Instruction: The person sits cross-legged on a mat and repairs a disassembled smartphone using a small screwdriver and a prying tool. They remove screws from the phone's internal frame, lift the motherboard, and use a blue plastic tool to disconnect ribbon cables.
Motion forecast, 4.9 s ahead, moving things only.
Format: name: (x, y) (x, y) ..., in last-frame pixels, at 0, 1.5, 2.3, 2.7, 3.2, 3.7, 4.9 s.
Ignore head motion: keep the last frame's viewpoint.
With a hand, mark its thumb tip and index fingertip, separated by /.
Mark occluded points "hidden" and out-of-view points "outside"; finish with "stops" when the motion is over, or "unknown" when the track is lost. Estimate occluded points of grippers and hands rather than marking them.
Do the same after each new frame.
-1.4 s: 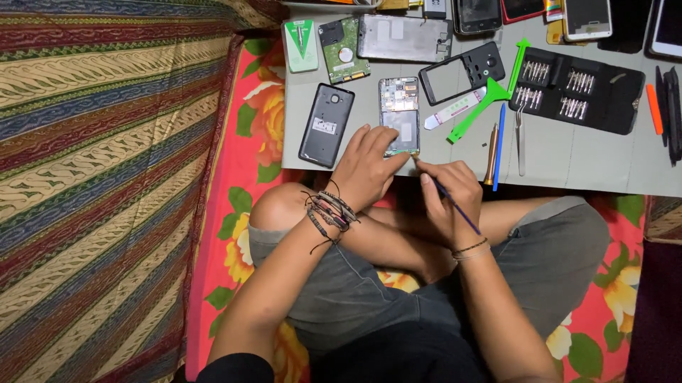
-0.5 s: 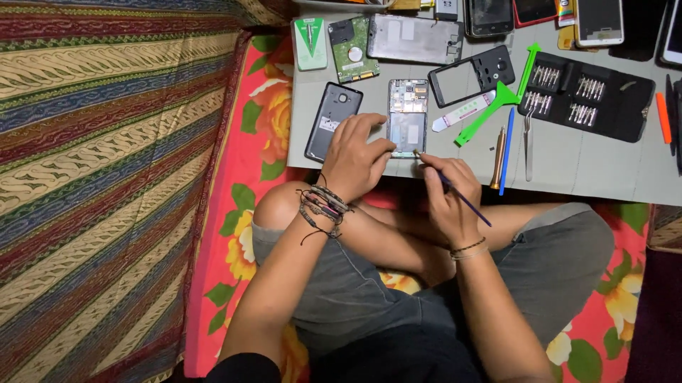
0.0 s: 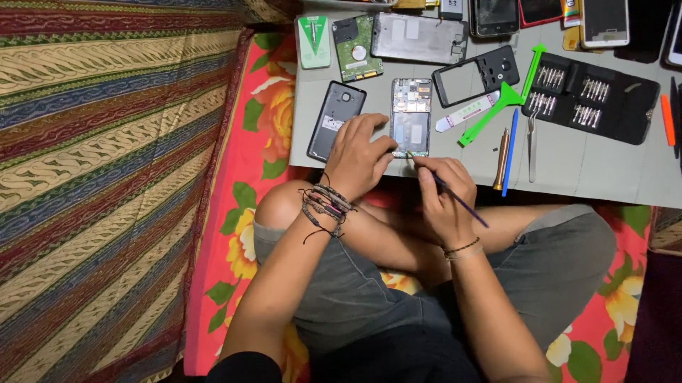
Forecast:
thin dark-handled brush: (448, 190) (436, 198) (481, 151) (483, 147) (462, 123) (469, 127) (469, 127)
left hand: (391, 155)/(391, 145) (380, 151)/(395, 144) (332, 142)/(330, 136) (332, 144)/(330, 136) (332, 141)/(329, 137) (329, 137)/(330, 135) (342, 123)/(336, 125)
right hand: (422, 165)/(413, 161) (423, 175)/(416, 164) (455, 161)/(444, 167) (458, 159)/(447, 160) (442, 155)/(461, 134) (472, 148)/(490, 135) (497, 162)/(511, 157)

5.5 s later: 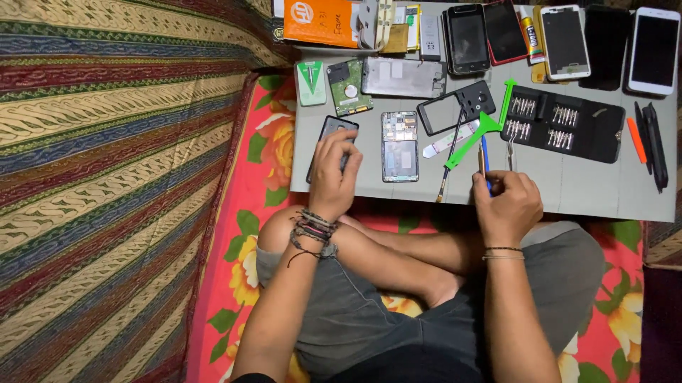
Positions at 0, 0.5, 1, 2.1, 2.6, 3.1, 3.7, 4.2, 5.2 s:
gold precision screwdriver: (482, 169) (479, 167) (429, 204) (419, 187) (431, 198) (428, 195) (426, 194) (425, 194) (434, 189)
left hand: (359, 152)/(357, 157) (368, 162)/(372, 169) (381, 173)/(385, 179) (391, 183)/(391, 190) (395, 189)/(398, 191) (387, 179)/(397, 180) (400, 189)/(397, 183) (397, 188)/(396, 186) (394, 189)/(396, 180)
right hand: (479, 180)/(490, 179) (483, 177)/(487, 176) (413, 213)/(417, 206) (420, 206)/(411, 197) (418, 210)/(421, 198) (421, 206)/(424, 196) (420, 205)/(422, 195) (421, 206)/(421, 197) (441, 198)/(439, 190)

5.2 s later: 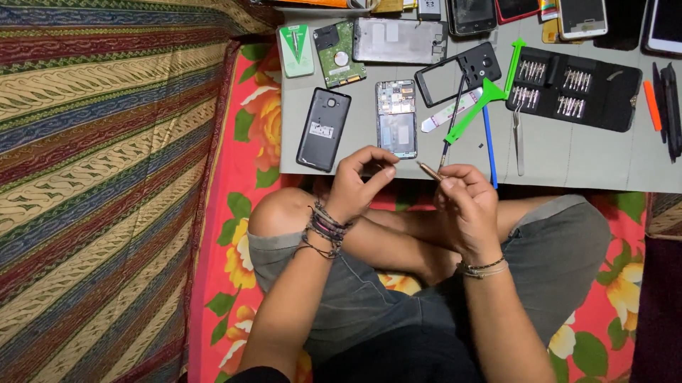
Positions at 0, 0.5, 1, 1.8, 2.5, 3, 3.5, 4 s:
gold precision screwdriver: (443, 181) (442, 165) (429, 160) (419, 155) (406, 144) stops
right hand: (445, 180)/(443, 171) (439, 165)/(440, 159) (426, 156)/(425, 157) (410, 152)/(419, 151) (408, 146)/(409, 136) (412, 145)/(428, 139) stops

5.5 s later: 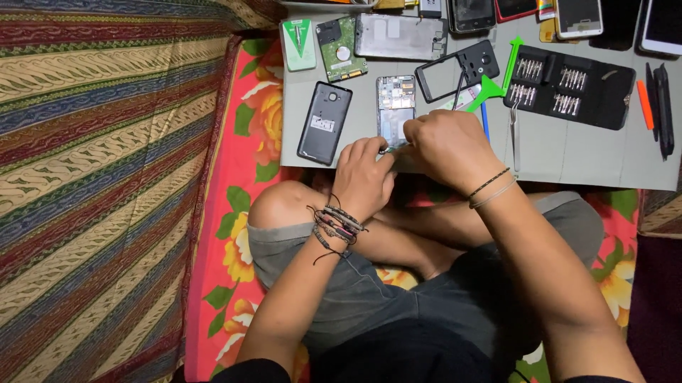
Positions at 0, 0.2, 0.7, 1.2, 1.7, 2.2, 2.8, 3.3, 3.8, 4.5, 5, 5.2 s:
thin dark-handled brush: (454, 109) (454, 109) (454, 109) (454, 109) (454, 109) (454, 109) (454, 109) (454, 109) (454, 109) (440, 112) (470, 147) (508, 146)
gold precision screwdriver: (406, 144) (406, 144) (407, 143) (435, 136) (479, 183) (473, 183) (463, 163) (430, 125) (418, 123) (414, 132) (422, 120) (431, 121)
left hand: (390, 174)/(389, 164) (390, 173)/(389, 164) (391, 174)/(388, 166) (392, 170)/(396, 154) (401, 182)/(407, 141) (401, 184)/(415, 143) (397, 162)/(375, 116) (399, 161)/(394, 133) (393, 160)/(392, 143) (390, 155)/(387, 147) (431, 168)/(431, 140) (432, 162)/(445, 140)
right hand: (412, 144)/(423, 143) (412, 146)/(426, 142) (413, 149)/(424, 143) (435, 141)/(444, 138) (479, 179)/(479, 185) (471, 180)/(473, 184) (466, 174)/(463, 154) (418, 153)/(418, 128) (414, 157)/(412, 130) (438, 159)/(443, 137) (463, 180)/(460, 169) (461, 179)/(461, 173)

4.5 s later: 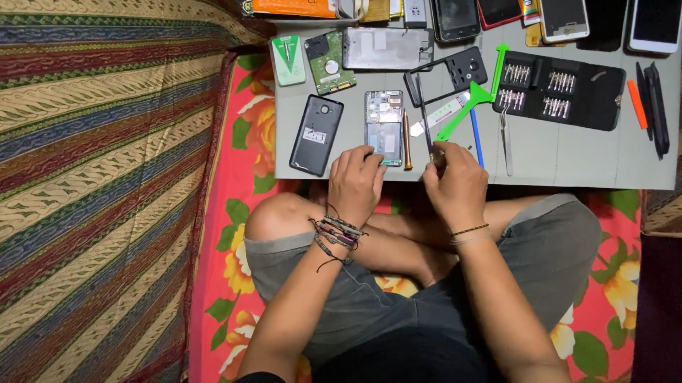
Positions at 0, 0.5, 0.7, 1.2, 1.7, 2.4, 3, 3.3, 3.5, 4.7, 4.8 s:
thin dark-handled brush: (426, 126) (459, 158) (496, 157) (434, 183) (439, 155) (445, 149) (443, 163) (435, 167) (435, 172) (414, 173) (419, 177)
gold precision screwdriver: (407, 141) (414, 131) (423, 131) (397, 152) stops
left hand: (383, 165)/(380, 156) (426, 177)/(425, 149) (426, 171)/(438, 148) (368, 164)/(369, 141) (385, 169)/(386, 153) (388, 168)/(379, 153) (388, 165)/(380, 152) (382, 164)/(380, 150) (382, 165)/(379, 150) (350, 145)/(344, 126) (367, 153)/(367, 136)
right hand: (433, 167)/(437, 145) (459, 188)/(456, 176) (456, 186)/(457, 181) (410, 186)/(413, 183) (411, 142)/(410, 135) (409, 157)/(409, 152) (408, 174)/(412, 171) (403, 167)/(406, 163) (397, 171)/(402, 168) (393, 169)/(390, 160) (397, 176)/(398, 168)

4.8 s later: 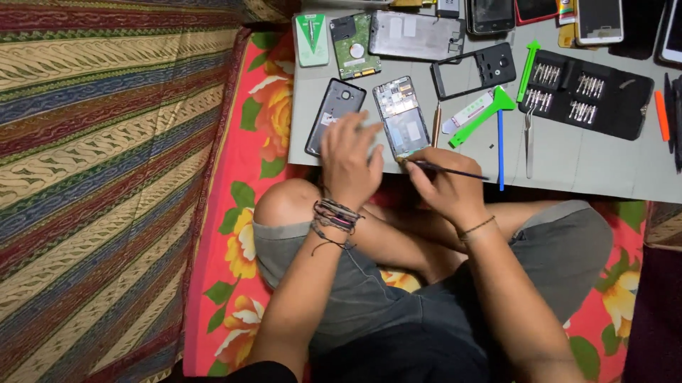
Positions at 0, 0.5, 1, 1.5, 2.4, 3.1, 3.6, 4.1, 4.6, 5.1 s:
thin dark-handled brush: (441, 169) (479, 156) (467, 140) (456, 118) (455, 111) (452, 99) (454, 75) (459, 80) (452, 65) (435, 63)
left hand: (381, 144)/(382, 126) (400, 162)/(400, 148) (418, 170)/(416, 135) (408, 166)/(400, 145) (402, 161)/(400, 145) stops
right hand: (411, 168)/(412, 160) (442, 149)/(445, 146) (434, 146)/(433, 136) (427, 127)/(425, 118) (427, 118)/(426, 109) (427, 103)/(426, 96) (428, 91)/(429, 85) (429, 90)/(427, 85) (429, 80)/(428, 75) (413, 80)/(413, 76)

